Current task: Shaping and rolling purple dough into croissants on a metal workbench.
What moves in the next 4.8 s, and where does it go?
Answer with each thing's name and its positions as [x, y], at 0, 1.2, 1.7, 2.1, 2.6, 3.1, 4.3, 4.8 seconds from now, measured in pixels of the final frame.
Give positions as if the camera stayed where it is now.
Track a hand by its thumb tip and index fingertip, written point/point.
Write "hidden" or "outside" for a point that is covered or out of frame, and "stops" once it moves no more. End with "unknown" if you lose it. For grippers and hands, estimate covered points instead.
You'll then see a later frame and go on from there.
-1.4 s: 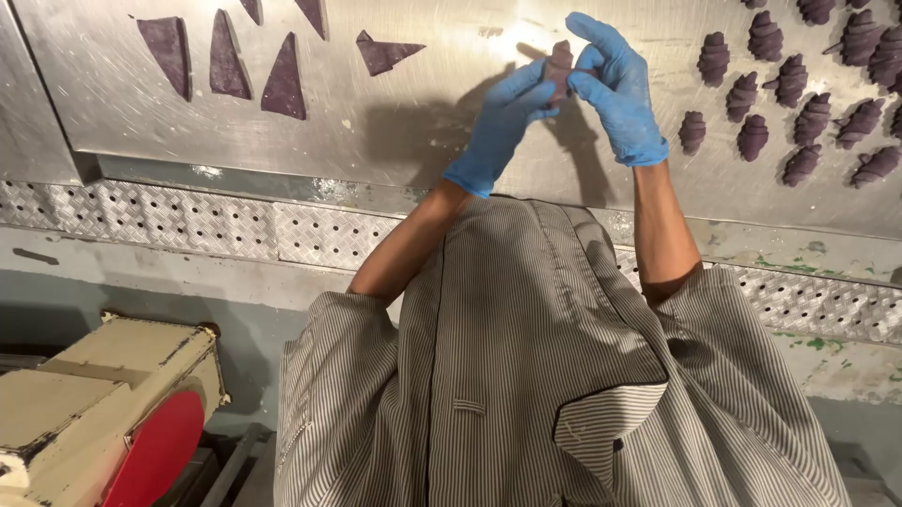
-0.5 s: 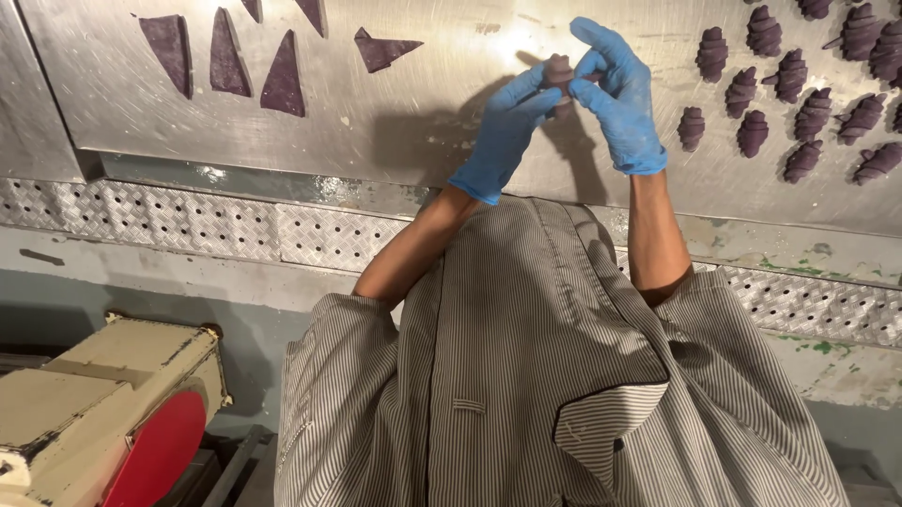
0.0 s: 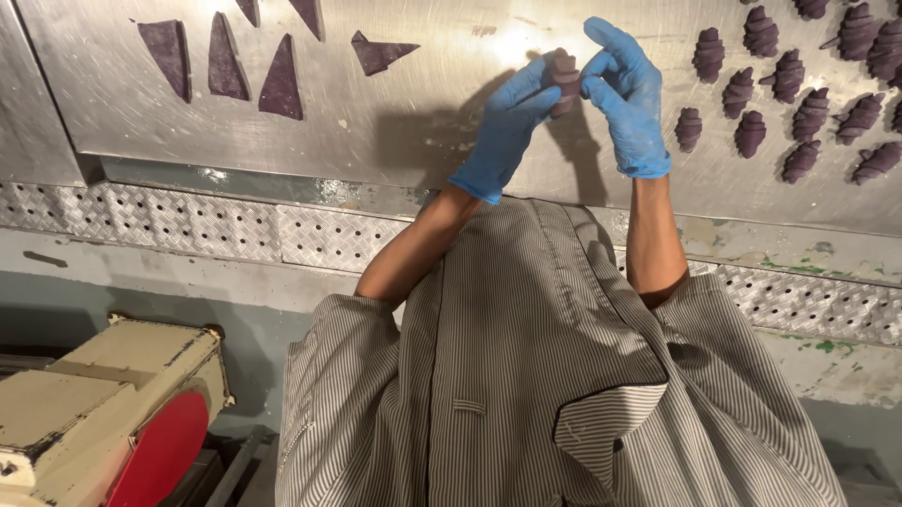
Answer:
purple dough croissant: [562, 80] [679, 12] [696, 22] stops
purple dough piece: [378, 54] [384, 76] [513, 100] [544, 108] [539, 104] [529, 104] [521, 80] [527, 90]
left hand: [548, 90]/[558, 58] [375, 77]/[360, 61] [504, 111]/[498, 111] [546, 148]/[546, 123] [524, 145]/[530, 134] [505, 139]/[507, 141] [546, 185]/[542, 129] [494, 134]/[506, 118]
right hand: [584, 85]/[591, 27] [652, 37]/outside [509, 87]/[481, 95] [544, 79]/[528, 90] [541, 82]/[524, 73] [530, 84]/[515, 81] [532, 48]/[541, 17] [539, 137]/[539, 120]

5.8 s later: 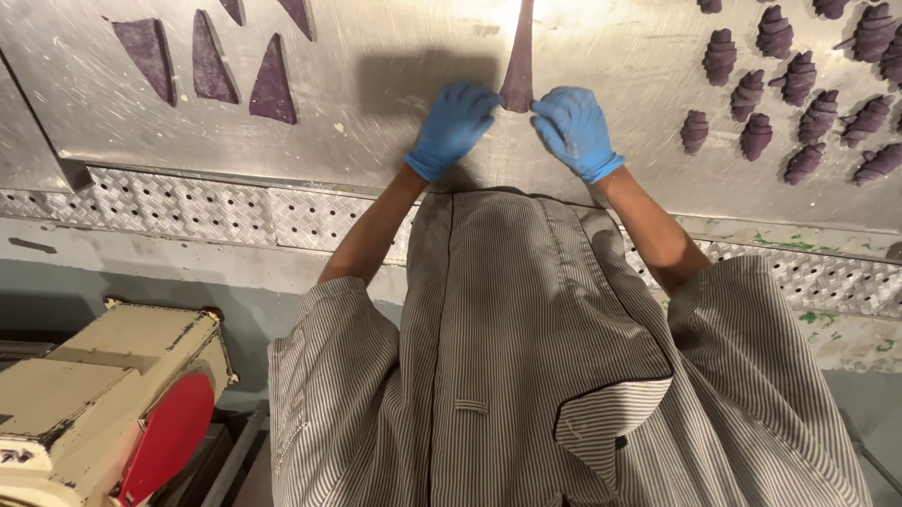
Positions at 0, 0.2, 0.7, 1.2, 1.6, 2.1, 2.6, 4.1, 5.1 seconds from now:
purple dough piece: [519, 73] [517, 72] [518, 60] [522, 54] [522, 53] [516, 55] [512, 52] [552, 55] [561, 41]
left hand: [493, 115]/[495, 94] [504, 114]/[503, 97] [513, 94]/[500, 82] [516, 75]/[508, 57] [513, 89]/[512, 68] [515, 83]/[511, 62] [520, 79]/[519, 39] [548, 61]/[563, 37] [550, 56]/[563, 28]
right hand: [533, 115]/[536, 101] [520, 120]/[527, 99] [513, 101]/[530, 90] [513, 96]/[524, 82] [517, 86]/[521, 71] [516, 80]/[519, 61] [518, 73]/[525, 51] [571, 50]/outside [577, 49]/outside

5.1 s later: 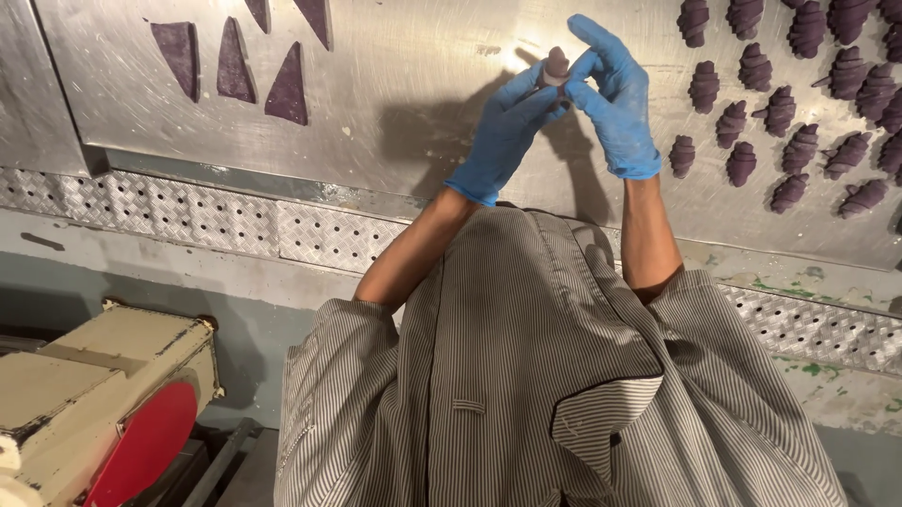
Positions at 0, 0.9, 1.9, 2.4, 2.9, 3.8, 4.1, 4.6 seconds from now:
purple dough piece: [555, 76] [644, 106] [665, 110] stops
purple dough piece: [314, 17] [314, 17] [502, 94] [548, 137] [517, 117] [523, 114] [514, 119] [551, 152]
purple dough triangle: hidden hidden [499, 87] [545, 118] [572, 90] [610, 28] stops
left hand: [546, 92]/[559, 70] [444, 37]/[441, 23] [492, 93]/[491, 77] [541, 129]/[533, 86] [489, 119]/[495, 92] [496, 127]/[494, 125] [514, 139]/[508, 130] [543, 156]/[536, 139]
right hand: [571, 88]/[580, 24] [619, 106]/[629, 107] [510, 106]/[502, 87] [556, 120]/[540, 121] [605, 90]/[583, 93] [543, 113]/[563, 93] [530, 119]/[541, 104] [570, 126]/[548, 125]

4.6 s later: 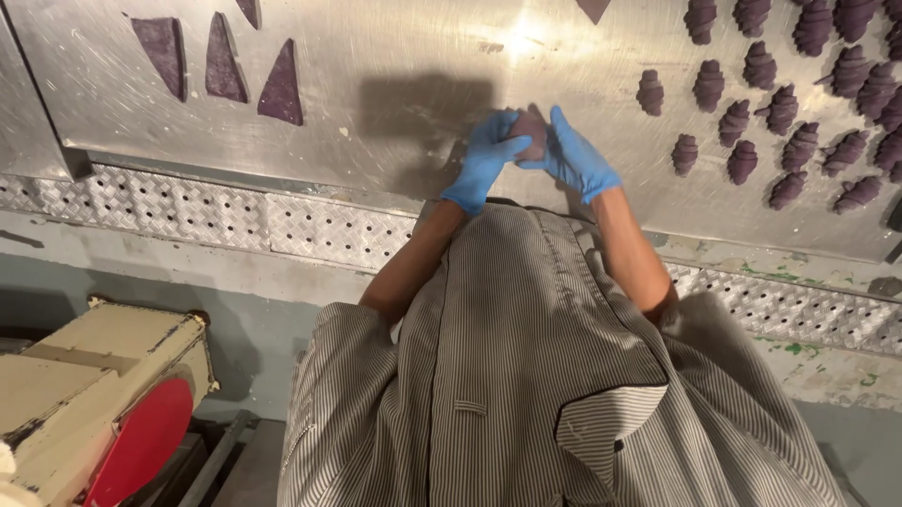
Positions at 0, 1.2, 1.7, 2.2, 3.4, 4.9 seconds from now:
purple dough piece: [528, 134] [504, 75] [504, 80] [502, 93] [499, 92] [501, 77]
left hand: [525, 140]/[518, 123] [533, 175]/[517, 120] [532, 178]/[522, 123] [466, 132]/[479, 114] [484, 132]/[484, 118] [498, 115]/[496, 96]

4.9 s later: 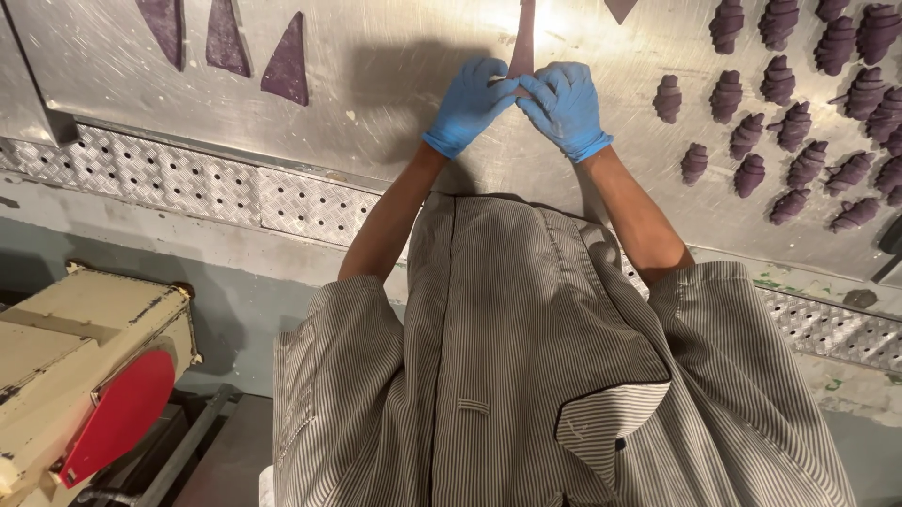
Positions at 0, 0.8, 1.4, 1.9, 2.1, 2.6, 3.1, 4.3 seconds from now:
purple dough piece: [523, 59] [517, 54] [515, 41] [542, 55] [557, 69] [573, 87] [566, 83] [653, 130]
purple dough triangle: [620, 8] [620, 8] [620, 8] [620, 8] [620, 8] [620, 8] hidden outside
left hand: [516, 100]/[515, 79] [515, 81]/[509, 57] [524, 55]/[525, 30] [528, 74]/[539, 58] [544, 89]/[554, 71] [568, 108]/[578, 93] [561, 96]/[567, 65] outside
right hand: [519, 98]/[522, 76] [516, 83]/[520, 56] [506, 73]/[542, 9] [548, 80]/[552, 13] [566, 88]/[572, 19] [586, 92]/[601, 31] [585, 89]/[601, 31] [627, 129]/[661, 139]

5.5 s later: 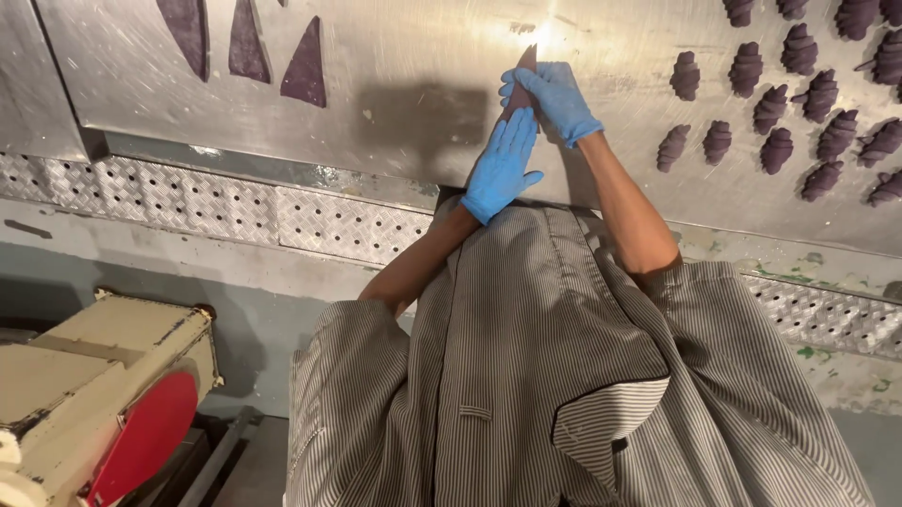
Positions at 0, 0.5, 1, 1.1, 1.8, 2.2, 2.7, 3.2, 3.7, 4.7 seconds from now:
purple dough triangle: [521, 85] [526, 67] [523, 79] [522, 78] [519, 79] [518, 83] [520, 80] [520, 70] [518, 70] [520, 60]
left hand: [542, 173]/[532, 117] [547, 172]/[535, 117] [539, 178]/[537, 122] [514, 166]/[519, 125] [499, 117]/[493, 111] [499, 111]/[498, 93] [507, 129]/[499, 122] [509, 106]/[500, 84] [507, 116]/[508, 96] [521, 96]/[516, 64]

